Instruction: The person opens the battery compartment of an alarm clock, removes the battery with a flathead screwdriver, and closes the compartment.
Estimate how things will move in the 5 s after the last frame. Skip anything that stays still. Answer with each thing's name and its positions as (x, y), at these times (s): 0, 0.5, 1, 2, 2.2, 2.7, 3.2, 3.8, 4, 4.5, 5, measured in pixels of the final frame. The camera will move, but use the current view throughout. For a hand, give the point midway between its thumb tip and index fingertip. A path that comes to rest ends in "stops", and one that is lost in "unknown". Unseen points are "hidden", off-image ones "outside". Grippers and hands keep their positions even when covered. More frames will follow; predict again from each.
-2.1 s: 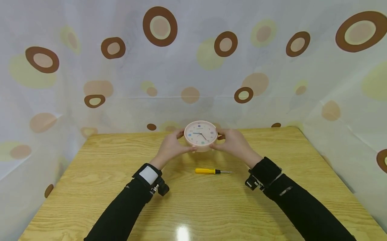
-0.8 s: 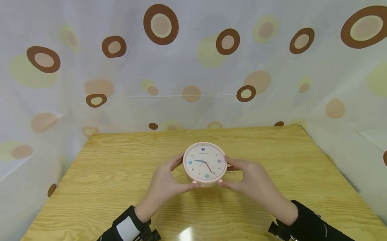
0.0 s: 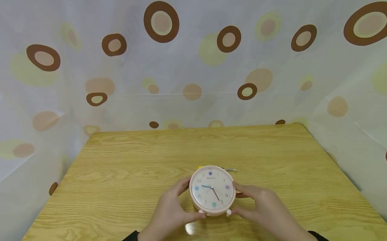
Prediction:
pink round alarm clock: (212, 190) (213, 201) (213, 206) (214, 206) (214, 206) (214, 207) (214, 207) (212, 206) (211, 206) (213, 207) (214, 209)
left hand: (204, 193) (206, 202) (207, 208) (208, 208) (206, 207) (200, 204) (205, 205) (204, 199) (204, 196) (212, 194) (217, 194)
right hand: (232, 195) (234, 205) (235, 210) (237, 209) (236, 210) (236, 205) (235, 209) (231, 213) (229, 216) (228, 219) (231, 216)

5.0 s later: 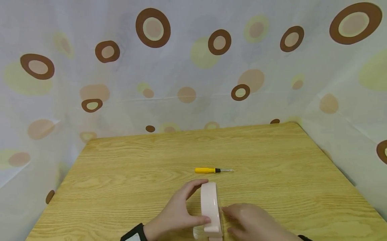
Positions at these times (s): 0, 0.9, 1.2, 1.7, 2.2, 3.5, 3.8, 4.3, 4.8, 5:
left hand: (213, 194) (217, 197) (215, 201) (214, 206) (216, 206) (209, 207) (209, 205) (207, 205) stops
right hand: (228, 216) (214, 209) (215, 208) (215, 209) (215, 209) (225, 207) (228, 206) (226, 206) stops

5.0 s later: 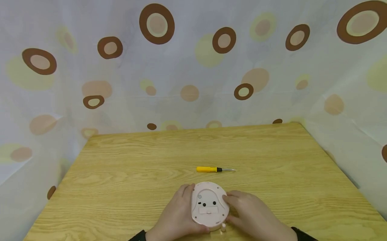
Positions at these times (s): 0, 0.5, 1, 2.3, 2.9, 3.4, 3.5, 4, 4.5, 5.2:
pink battery cover: (208, 210) (207, 207) (206, 204) (202, 204) (201, 204) (201, 204) (201, 204) (201, 203) (200, 202) hidden
right hand: (226, 204) (225, 201) (224, 197) (209, 200) (210, 199) (209, 203) (211, 203) (209, 205) (210, 204) (218, 202)

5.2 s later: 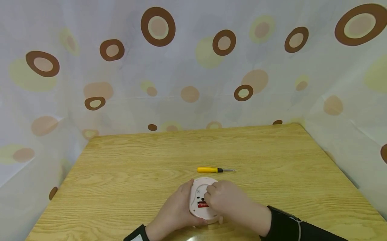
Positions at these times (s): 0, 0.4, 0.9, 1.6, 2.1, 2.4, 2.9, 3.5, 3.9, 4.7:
pink battery cover: hidden hidden (229, 193) hidden hidden hidden hidden hidden (242, 200) (242, 200)
right hand: (219, 202) (223, 195) (238, 189) (246, 199) (246, 199) (245, 200) (245, 200) (238, 191) (228, 176) (212, 168)

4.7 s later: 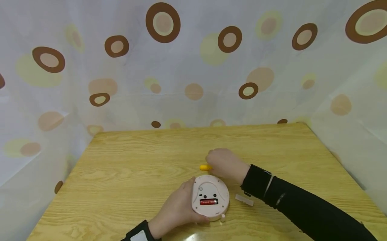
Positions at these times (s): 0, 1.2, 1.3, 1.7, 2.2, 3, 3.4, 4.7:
yellow-handled screwdriver: (211, 167) (205, 168) (206, 168) (205, 167) (206, 158) (220, 147) (227, 146) (243, 157)
right hand: (215, 167) (212, 167) (212, 167) (212, 167) (209, 159) (220, 136) (227, 132) (254, 143)

